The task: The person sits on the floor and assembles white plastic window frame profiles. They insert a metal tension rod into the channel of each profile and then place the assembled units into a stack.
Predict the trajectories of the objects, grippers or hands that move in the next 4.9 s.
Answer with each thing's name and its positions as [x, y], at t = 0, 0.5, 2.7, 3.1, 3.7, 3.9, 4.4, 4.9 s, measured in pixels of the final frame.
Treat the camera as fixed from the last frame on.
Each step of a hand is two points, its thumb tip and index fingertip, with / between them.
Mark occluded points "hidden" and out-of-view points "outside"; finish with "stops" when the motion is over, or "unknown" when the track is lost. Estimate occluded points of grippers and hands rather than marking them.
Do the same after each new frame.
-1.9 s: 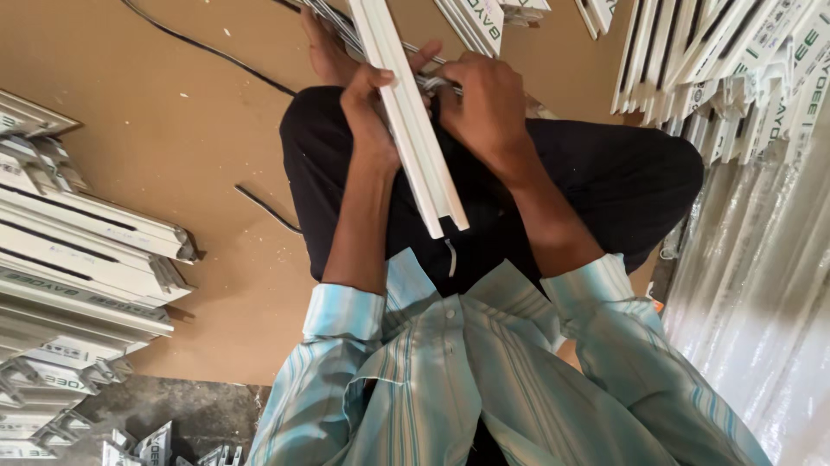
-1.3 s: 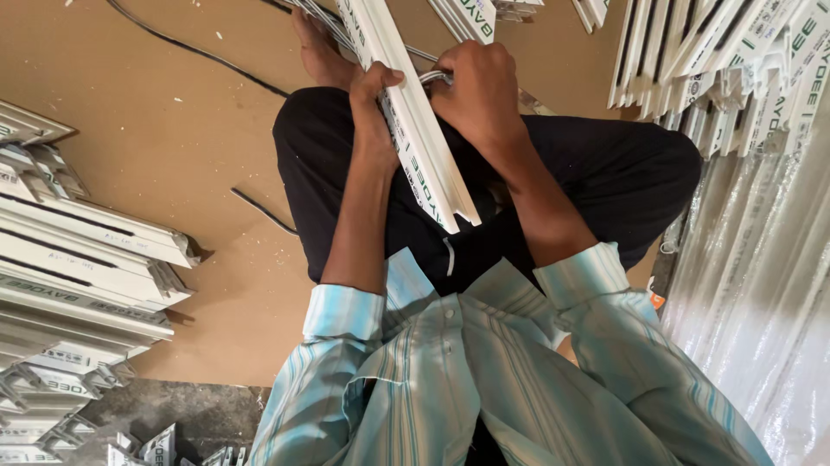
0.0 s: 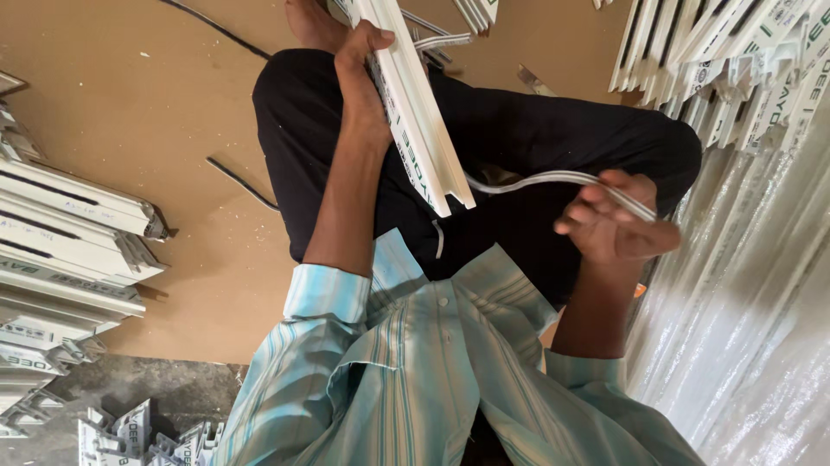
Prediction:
white plastic window profile: [402, 78] [404, 93] hidden [398, 121] [364, 99] [353, 82] [318, 80] [309, 59]
gray flexible sealing strip: [551, 177] [466, 204] [444, 196] [430, 183] [439, 190] [447, 230] [369, 204] [359, 133]
gray flexible sealing strip: [441, 41] [433, 43] hidden hidden [393, 65] [382, 60] [352, 47] hidden
right hand: [617, 218]/[594, 169] [487, 205]/[502, 204] [440, 204]/[462, 220] [433, 190]/[451, 202] [380, 103]/[388, 95] [342, 35]/[354, 31] [351, 169]/[349, 126] outside

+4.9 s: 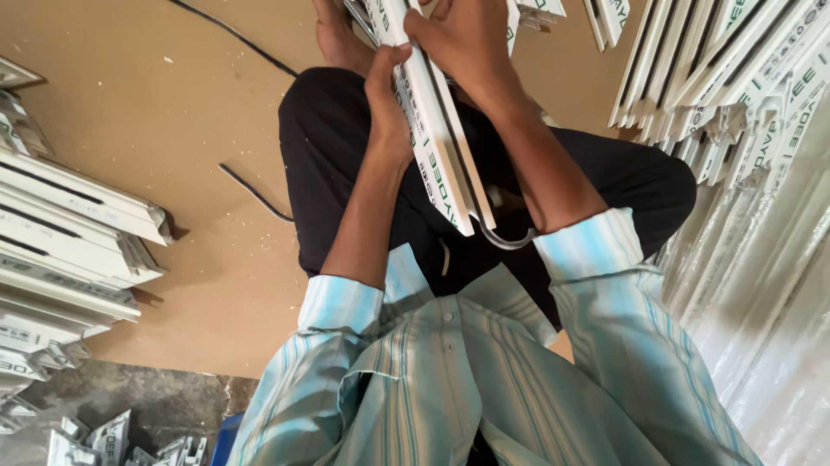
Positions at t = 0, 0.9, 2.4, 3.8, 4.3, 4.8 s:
white plastic window profile: [425, 91] [397, 71] [380, 83] [366, 109] [372, 119] [380, 123]
gray flexible sealing strip: [462, 162] [424, 94] [389, 89] hidden hidden hidden
gray flexible sealing strip: hidden hidden [386, 53] [598, 266] [530, 228] [526, 229]
left hand: [400, 52]/[433, 61] [374, 37]/[414, 49] [352, 43]/[397, 54] [315, 53]/[371, 65] [299, 60]/[365, 78] [300, 64]/[364, 84]
right hand: [413, 15]/[425, 8] [400, 22]/[409, 3] [389, 54]/[391, 51] [822, 333]/[799, 327] [432, 250]/[437, 260] [435, 237]/[436, 250]

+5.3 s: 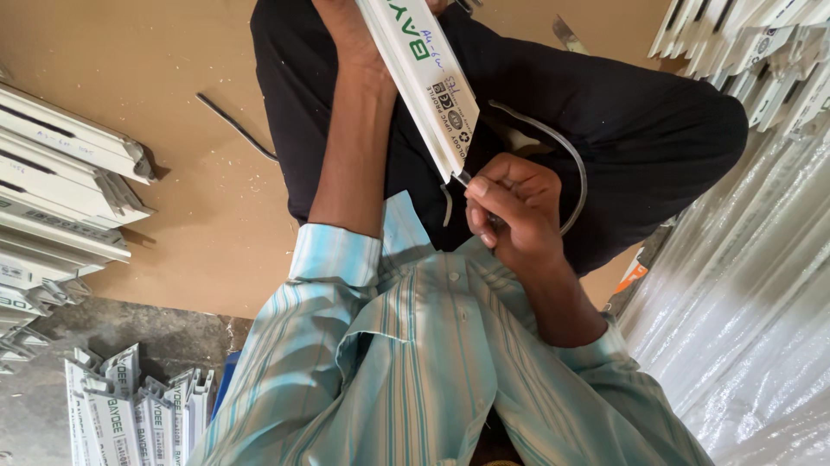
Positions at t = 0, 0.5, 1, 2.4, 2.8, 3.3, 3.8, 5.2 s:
white plastic window profile: [412, 49] [412, 48] [411, 43] [408, 0] [433, 15] [470, 15] [443, 7] [528, 92]
gray flexible sealing strip: [582, 179] [584, 180] [584, 178] [520, 252] [512, 213] [550, 207] [498, 142] [517, 98]
left hand: outside outside outside [464, 135]/[461, 59] [409, 2]/outside [474, 65]/[471, 21] [445, 32]/[456, 21] outside
right hand: [478, 184]/[477, 197] [472, 184]/[475, 198] [459, 177]/[457, 189] [464, 76]/[464, 37] [508, 97]/[494, 60] [563, 114]/[530, 85] [529, 119]/[504, 90] [655, 235]/[595, 175]

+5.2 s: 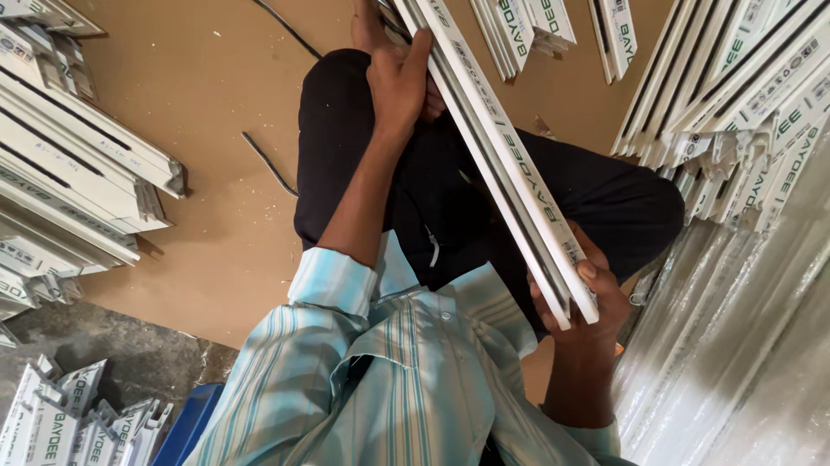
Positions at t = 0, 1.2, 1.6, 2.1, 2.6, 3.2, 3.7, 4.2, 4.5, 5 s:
white plastic window profile: [490, 149] [500, 180] [459, 131] [447, 81] [450, 62] outside outside outside outside outside
gray flexible sealing strip: [486, 162] [492, 190] [452, 137] [441, 86] hidden hidden hidden hidden hidden hidden
left hand: [424, 34]/[424, 78] [387, 39]/[435, 40] [380, 18]/outside [427, 11]/outside outside outside [480, 20]/[465, 13] [486, 35]/[480, 23] [489, 36]/[483, 23] [493, 42]/[493, 31]
right hand: [589, 265]/[543, 218] [587, 275]/[537, 226] [550, 236]/[500, 194] [493, 232]/[530, 153] [497, 166]/[500, 94] [678, 4]/outside outside outside [653, 4]/outside [631, 1]/outside

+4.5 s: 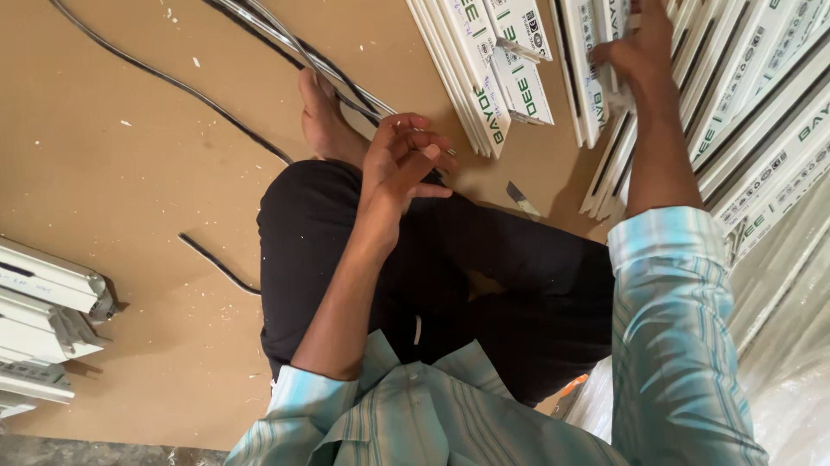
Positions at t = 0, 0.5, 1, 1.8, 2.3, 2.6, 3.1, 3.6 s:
white plastic window profile: [615, 32] [595, 29] [603, 24] [593, 27] [585, 35] [587, 28] [582, 43] [574, 42]
right hand: [589, 52]/outside [570, 52]/outside [574, 38]/outside [573, 45]/outside [563, 61]/[585, 3] [564, 43]/outside [560, 35]/[572, 5] [535, 51]/[561, 18]

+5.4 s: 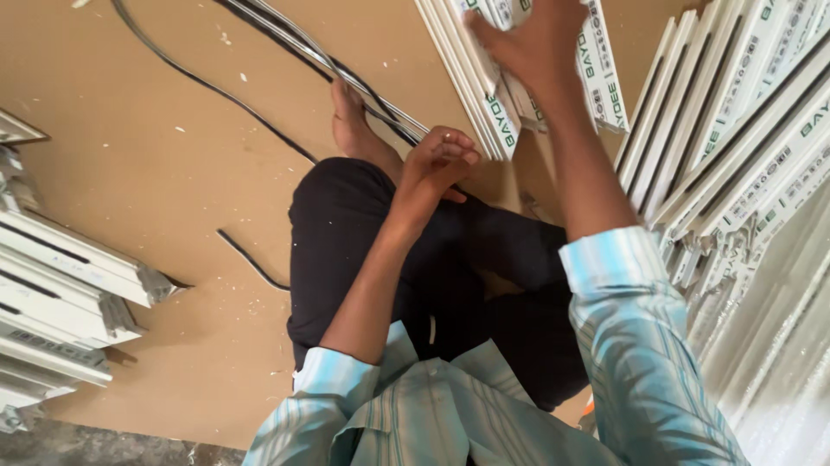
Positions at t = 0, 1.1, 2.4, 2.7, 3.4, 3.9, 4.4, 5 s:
white plastic window profile: [477, 67] [444, 49] [368, 169] [399, 180] [373, 189] [370, 191] [372, 190] [385, 153]
gray flexible sealing strip: hidden hidden hidden hidden [415, 123] [434, 113] [425, 153] [433, 149]
left hand: [471, 159]/[469, 145] [484, 150]/[482, 139] [340, 116]/[358, 94] [369, 119]/[342, 78] [321, 121]/[382, 129] [365, 133]/[377, 117] [375, 144]/[362, 88] [389, 132]/[397, 106]
right hand: [473, 18]/outside [449, 56]/outside [375, 143]/[393, 115] unknown

